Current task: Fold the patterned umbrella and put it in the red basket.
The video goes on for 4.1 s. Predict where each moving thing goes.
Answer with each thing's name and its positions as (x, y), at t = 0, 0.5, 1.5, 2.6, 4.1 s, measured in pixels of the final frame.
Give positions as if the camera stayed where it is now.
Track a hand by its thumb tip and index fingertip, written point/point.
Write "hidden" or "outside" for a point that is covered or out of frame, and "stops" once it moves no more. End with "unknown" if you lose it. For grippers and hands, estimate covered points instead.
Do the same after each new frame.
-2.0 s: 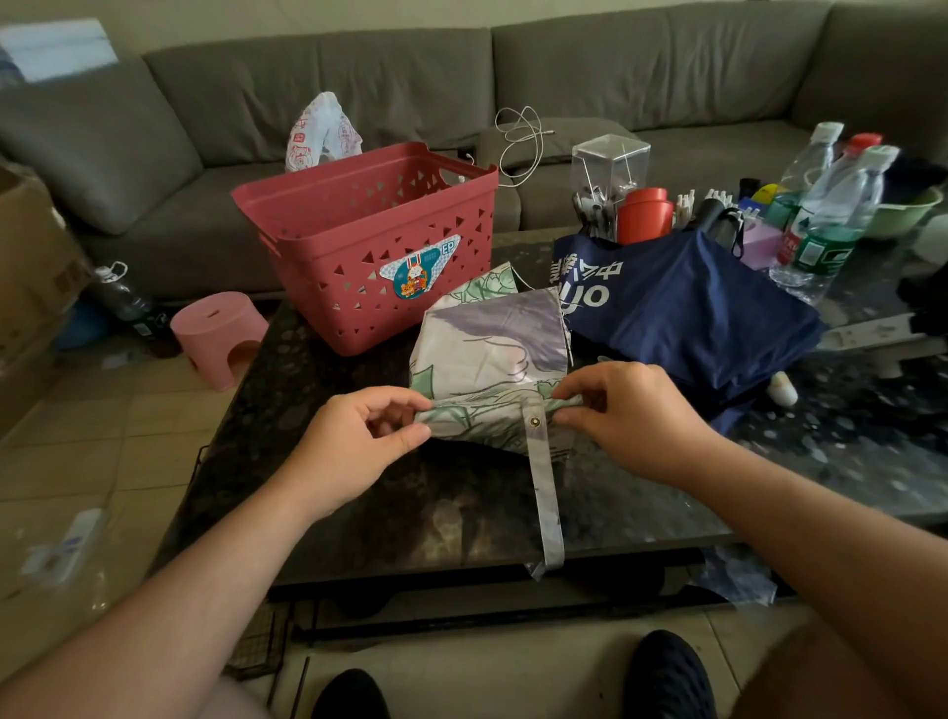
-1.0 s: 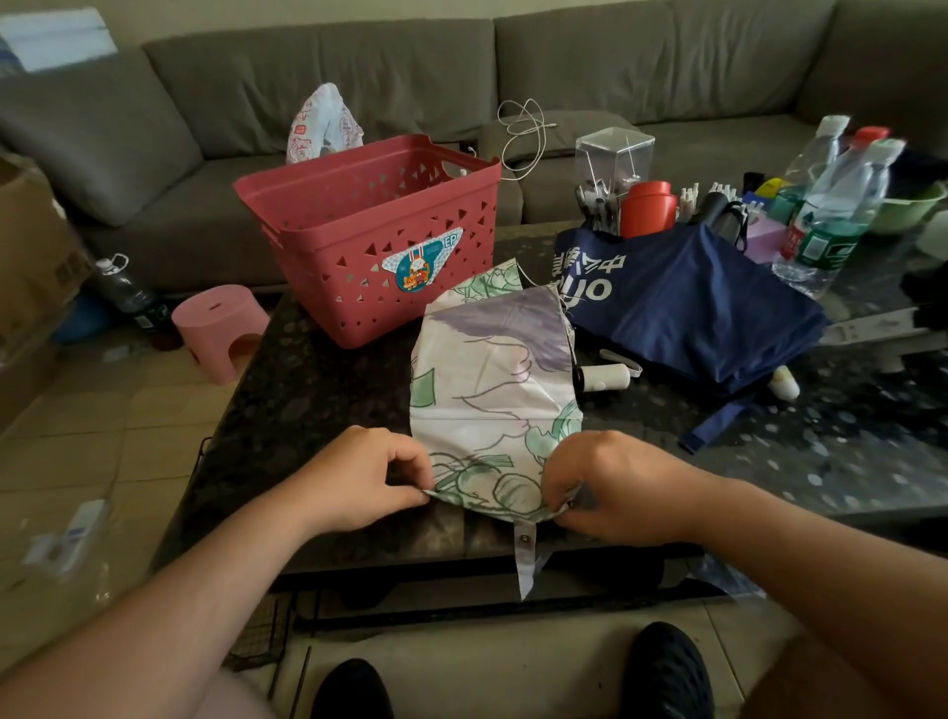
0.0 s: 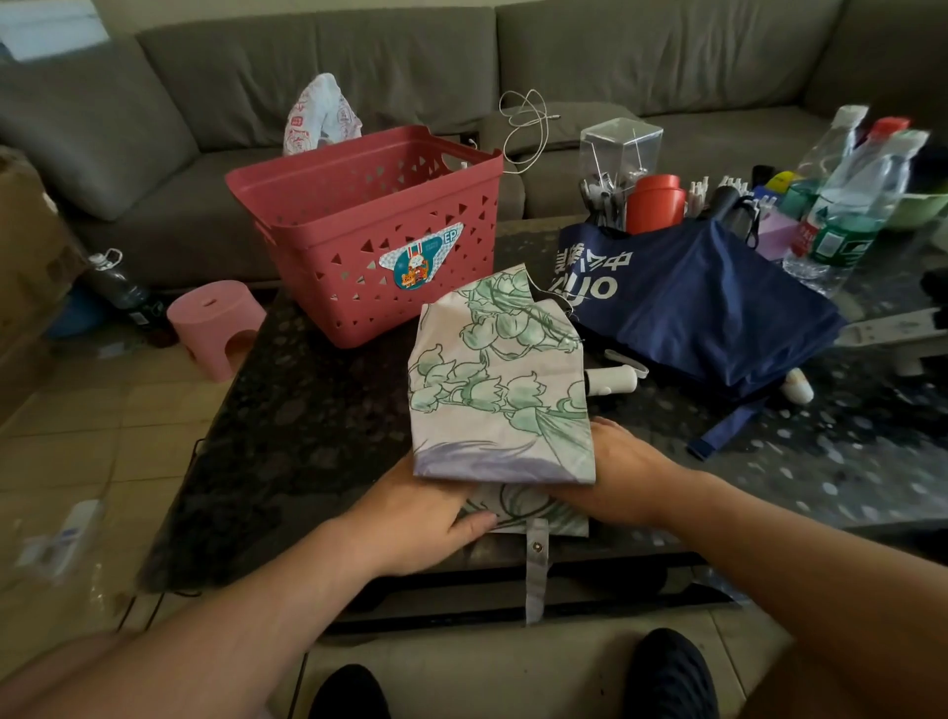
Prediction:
left hand: (496, 509)/(507, 451) (434, 421)/(390, 408) (432, 388)/(430, 356) (415, 454)/(421, 440) (465, 369)/(451, 354)
right hand: (537, 475)/(515, 426) (550, 396)/(588, 368) (569, 356)/(564, 358) (577, 447)/(582, 432) (533, 326)/(544, 334)

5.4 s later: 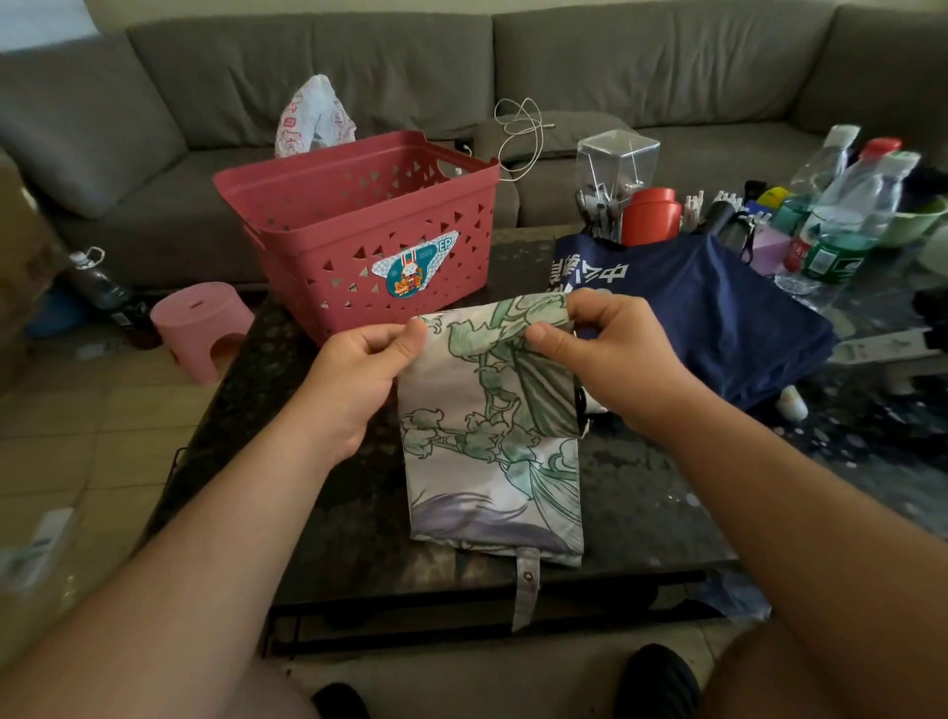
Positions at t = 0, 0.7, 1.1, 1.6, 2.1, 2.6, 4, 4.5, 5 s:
left hand: (423, 321)/(437, 341) (414, 353)/(412, 301) (411, 351)/(409, 319) (403, 361)/(399, 323) (403, 359)/(399, 307) (417, 377)/(415, 367) (416, 456)/(402, 462) (438, 431)/(422, 429) (399, 416)/(398, 428)
right hand: (520, 325)/(542, 335) (529, 316)/(538, 318) (526, 346)/(535, 336) (537, 341)/(554, 340) (546, 331)/(562, 323) (530, 453)/(531, 321) (573, 372)/(590, 349) (554, 403)/(545, 393) (548, 404)/(545, 408)

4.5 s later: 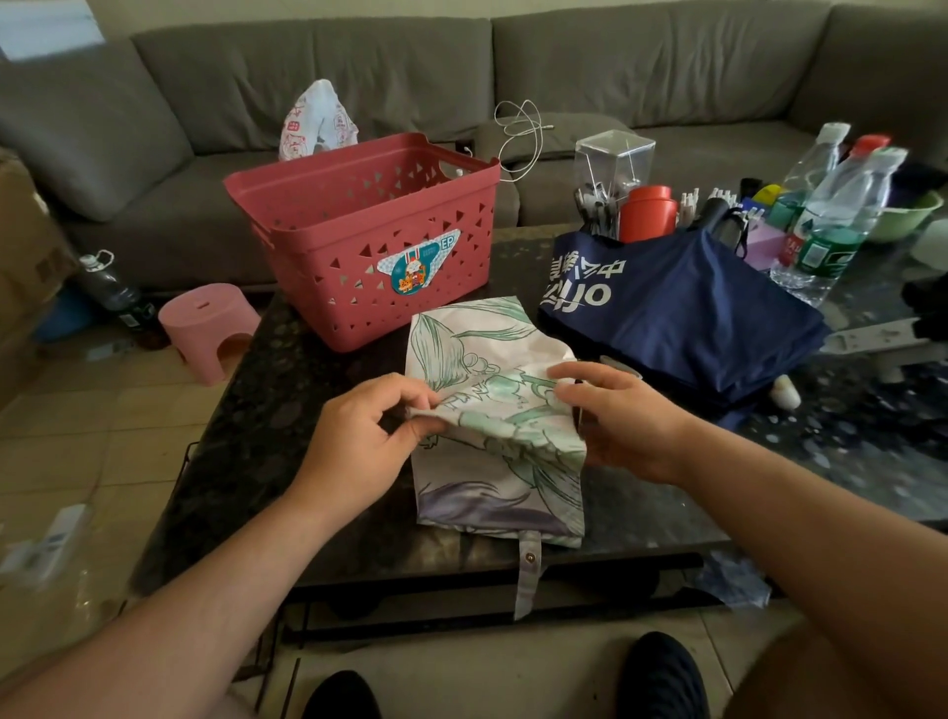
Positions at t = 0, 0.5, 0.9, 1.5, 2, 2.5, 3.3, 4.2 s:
left hand: (443, 417)/(428, 415) (405, 405)/(404, 417) (433, 416)/(391, 396) (439, 427)/(408, 343) (431, 429)/(447, 412) (462, 482)/(466, 425) (400, 488)/(413, 492) (446, 504)/(442, 484)
right hand: (554, 391)/(545, 382) (548, 393)/(546, 397) (544, 378)/(537, 384) (541, 394)/(556, 394) (553, 418)/(587, 359) (512, 480)/(516, 398) (514, 482)/(493, 442) (498, 517)/(498, 515)

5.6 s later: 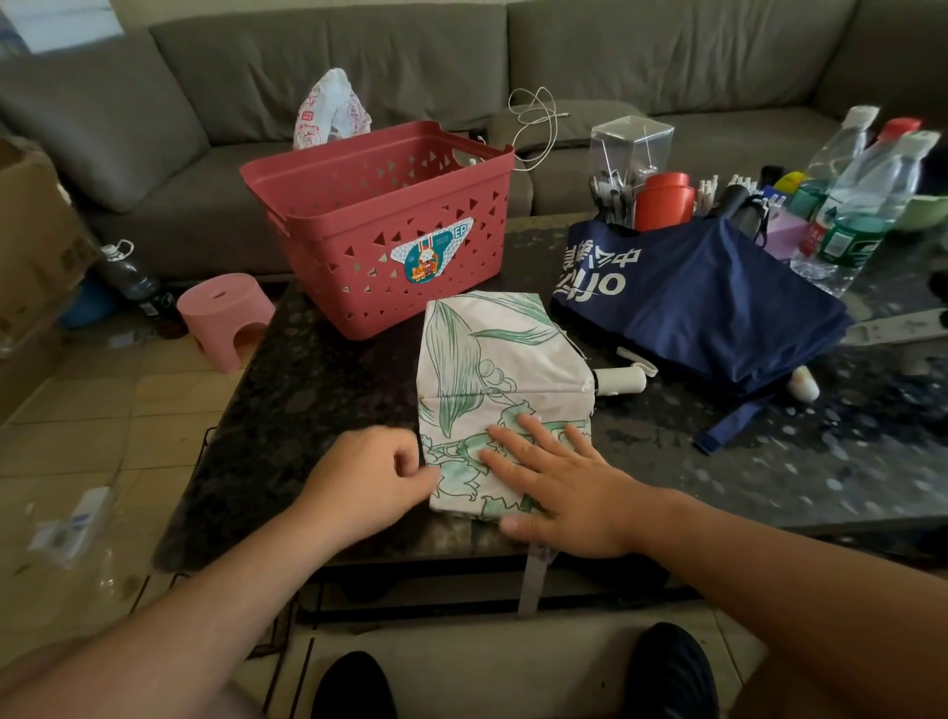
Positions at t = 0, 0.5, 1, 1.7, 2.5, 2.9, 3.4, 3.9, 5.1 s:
left hand: (436, 466)/(404, 480) (478, 494)/(479, 429) (464, 455)/(469, 449) (444, 345)/(439, 345) (430, 337)/(441, 334) (422, 340)/(429, 326) (423, 337)/(406, 311) (439, 403)/(439, 386) (438, 504)/(444, 497)
right hand: (502, 515)/(483, 445) (527, 505)/(515, 431) (546, 483)/(529, 447) (555, 340)/(577, 358) (537, 347)/(538, 317) (545, 340)/(542, 311) (549, 327)/(583, 302) (561, 404)/(541, 345) (588, 436)/(549, 444)

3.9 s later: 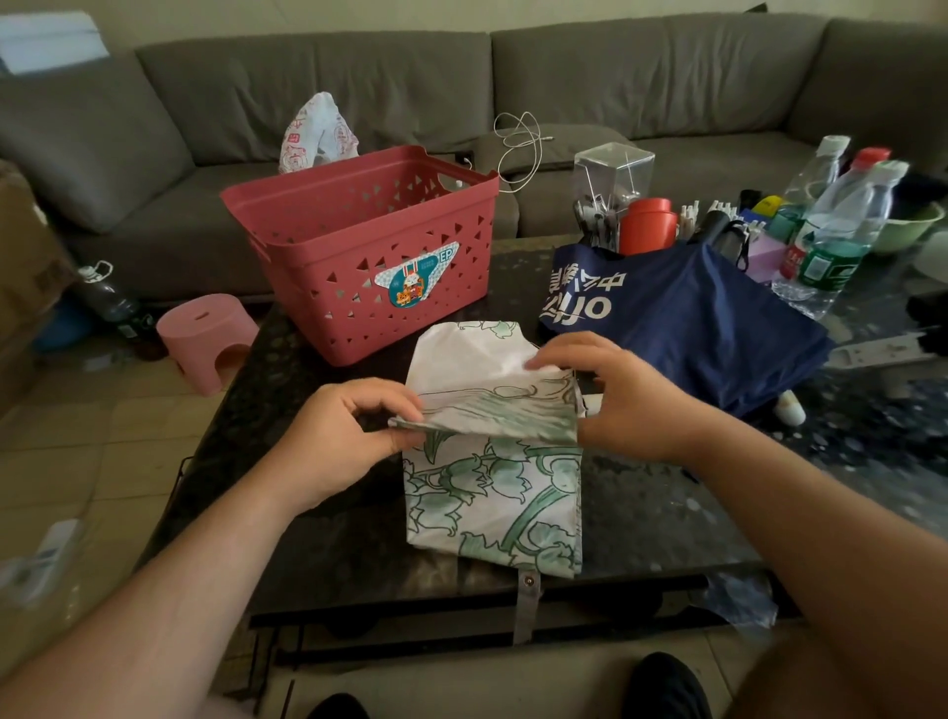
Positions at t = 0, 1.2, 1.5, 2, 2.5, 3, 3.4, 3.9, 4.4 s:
left hand: (422, 437)/(422, 418) (423, 541)/(429, 535) (424, 548)/(430, 542) (454, 463)/(478, 451) (461, 494)/(487, 456) (462, 518)/(489, 486) (425, 402)/(420, 420) (438, 375)/(437, 369) (427, 361)/(432, 343)
right hand: (548, 435)/(526, 375) (576, 466)/(537, 475) (499, 441)/(480, 403) (472, 487)/(469, 419) (519, 489)/(496, 438) (530, 529)/(498, 475) (547, 412)/(536, 406) (537, 379)/(540, 354) (540, 342)/(551, 325)

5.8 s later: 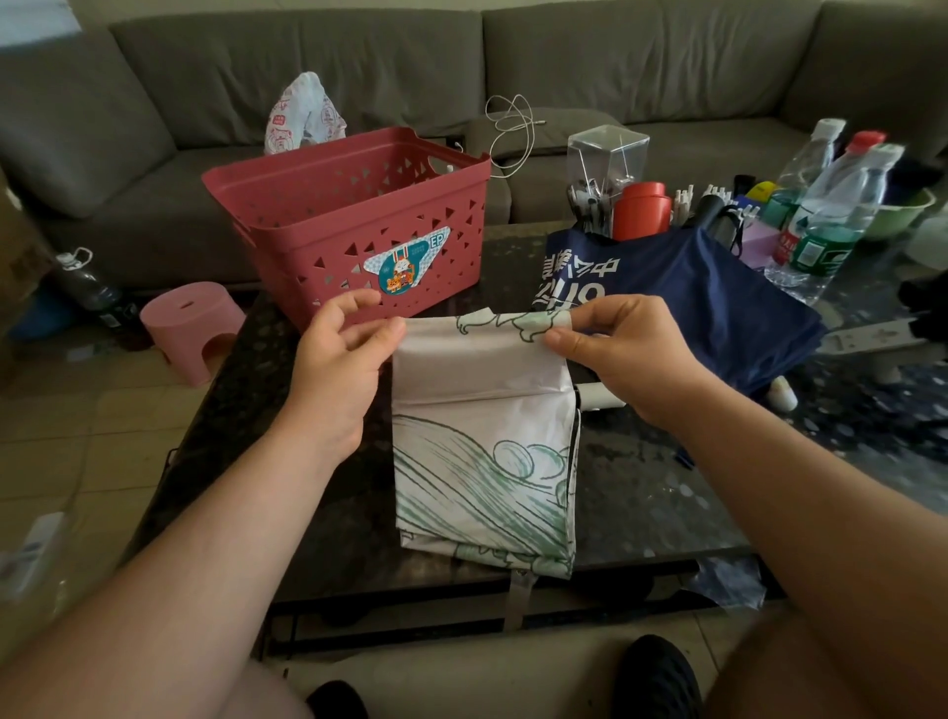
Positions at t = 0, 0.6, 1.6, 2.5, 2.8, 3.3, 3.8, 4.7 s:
left hand: (401, 325)/(383, 299) (408, 334)/(407, 327) (431, 358)/(412, 312) (409, 341)/(408, 308) (405, 343)/(401, 309) (399, 336)/(400, 324) (403, 378)/(406, 361) (414, 515)/(437, 509)
right hand: (545, 338)/(549, 333) (550, 339)/(579, 326) (558, 330)/(566, 322) (552, 323)/(553, 287) (546, 323)/(551, 286) (553, 317)/(553, 314) (531, 387)/(522, 343) (546, 538)/(534, 541)

